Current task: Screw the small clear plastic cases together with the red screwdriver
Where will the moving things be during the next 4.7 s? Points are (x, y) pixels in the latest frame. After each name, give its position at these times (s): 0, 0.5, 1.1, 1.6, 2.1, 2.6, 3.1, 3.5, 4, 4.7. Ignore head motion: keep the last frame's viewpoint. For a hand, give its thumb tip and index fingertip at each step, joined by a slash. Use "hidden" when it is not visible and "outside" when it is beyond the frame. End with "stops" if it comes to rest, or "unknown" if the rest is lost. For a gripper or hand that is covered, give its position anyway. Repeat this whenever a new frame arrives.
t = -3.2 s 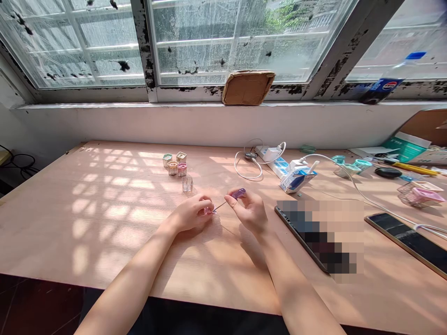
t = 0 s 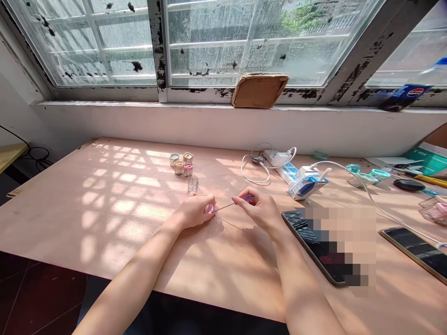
red and purple screwdriver: (237, 202) (230, 197) (218, 201) (221, 201) (231, 198) (234, 198) (229, 199) (230, 205) stops
small pink plastic case insert: hidden (196, 186) (197, 187) (200, 193) (201, 195) (197, 190) (200, 194) (205, 200) stops
right hand: (230, 197)/(239, 203) (231, 191)/(235, 195) (214, 198)/(219, 202) (218, 196)/(222, 200) (233, 189)/(237, 195) (237, 188)/(240, 195) (230, 191)/(234, 197) (227, 193)/(231, 204) stops

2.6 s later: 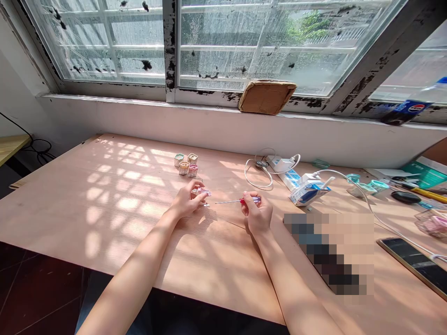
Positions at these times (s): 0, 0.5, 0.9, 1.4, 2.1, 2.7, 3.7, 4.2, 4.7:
red and purple screwdriver: (240, 201) (235, 202) (236, 208) (235, 207) (235, 206) (244, 203) (248, 203) (248, 204) (244, 205)
small pink plastic case insert: (203, 192) (205, 195) (210, 201) (212, 200) (212, 200) (210, 195) (220, 208) (220, 210) (219, 213)
left hand: (209, 194)/(205, 189) (210, 198)/(207, 192) (216, 205)/(212, 197) (220, 204)/(214, 197) (218, 202)/(213, 195) (214, 201)/(210, 191) (220, 214)/(223, 204) (222, 213)/(224, 210) (221, 216)/(222, 216)
right hand: (243, 191)/(246, 199) (237, 194)/(239, 200) (233, 196)/(236, 207) (234, 196)/(236, 206) (232, 196)/(235, 206) (246, 191)/(248, 201) (251, 189)/(254, 201) (249, 190)/(252, 201) (242, 193)/(245, 205)

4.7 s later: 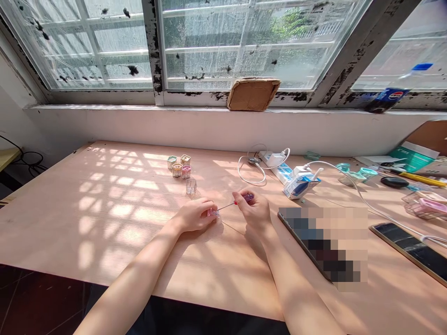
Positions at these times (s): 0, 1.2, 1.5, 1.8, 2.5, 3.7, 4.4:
red and purple screwdriver: (235, 203) (232, 203) (231, 201) (241, 196) (222, 199) (225, 202) (233, 197)
small pink plastic case insert: (213, 213) (212, 213) (212, 214) (210, 213) (193, 197) (197, 197) (198, 198)
left hand: (215, 216)/(216, 216) (214, 216)/(212, 215) (214, 215)/(212, 215) (211, 214)/(208, 215) (196, 199)/(195, 197) (199, 200)/(196, 198) (200, 201)/(197, 199)
right hand: (232, 192)/(237, 203) (226, 194)/(234, 202) (225, 194)/(231, 198) (240, 189)/(241, 195) (224, 193)/(226, 197) (224, 199)/(224, 204) (234, 193)/(234, 197)

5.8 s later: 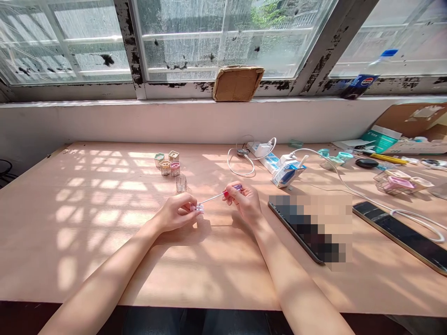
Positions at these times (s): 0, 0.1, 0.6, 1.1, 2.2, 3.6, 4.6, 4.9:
small pink plastic case insert: (198, 208) (198, 208) (198, 208) (197, 208) (197, 207) (194, 200) stops
left hand: (200, 212)/(196, 210) (200, 212)/(196, 210) (200, 212)/(197, 210) (200, 212)/(197, 209) (200, 211)/(199, 208) (195, 203)/(199, 199) (195, 205)/(196, 203) (195, 205)/(196, 203)

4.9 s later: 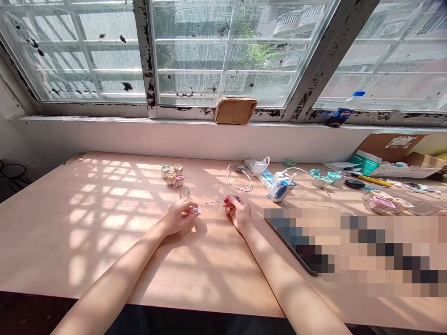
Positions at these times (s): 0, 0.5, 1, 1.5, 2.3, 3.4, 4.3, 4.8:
red and purple screwdriver: (224, 200) (226, 201) (226, 200) (220, 205) (217, 205) stops
right hand: (227, 193)/(227, 200) (229, 193)/(230, 200) (229, 193)/(230, 200) (223, 197)/(223, 202) (218, 198)/(220, 202) (217, 201)/(219, 203) (216, 205)/(221, 208) (216, 203)/(222, 211)

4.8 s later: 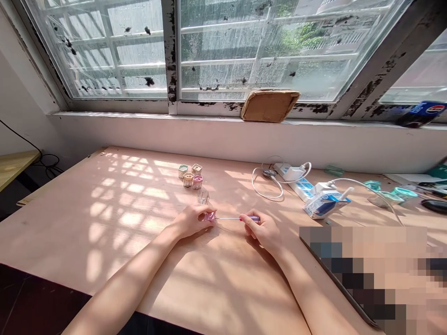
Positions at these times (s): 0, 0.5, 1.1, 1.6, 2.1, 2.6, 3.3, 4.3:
red and purple screwdriver: (240, 219) (240, 217) (240, 219) (239, 219) (239, 217) (240, 219) (239, 219) (247, 213)
small pink plastic case insert: (210, 217) (210, 215) (210, 215) (210, 217) (210, 215) (210, 215) (209, 216) (206, 201)
left hand: (214, 223)/(216, 214) (214, 223)/(216, 213) (213, 222)/(216, 213) (215, 222)/(216, 213) (214, 224)/(216, 212) (214, 224)/(215, 212) (214, 223)/(215, 213) (208, 206)/(206, 192)
right hand: (240, 213)/(246, 222) (239, 212)/(244, 220) (240, 213)/(244, 220) (239, 213)/(243, 219) (236, 216)/(244, 217) (236, 215)/(245, 219) (237, 217)/(244, 217) (250, 205)/(251, 218)

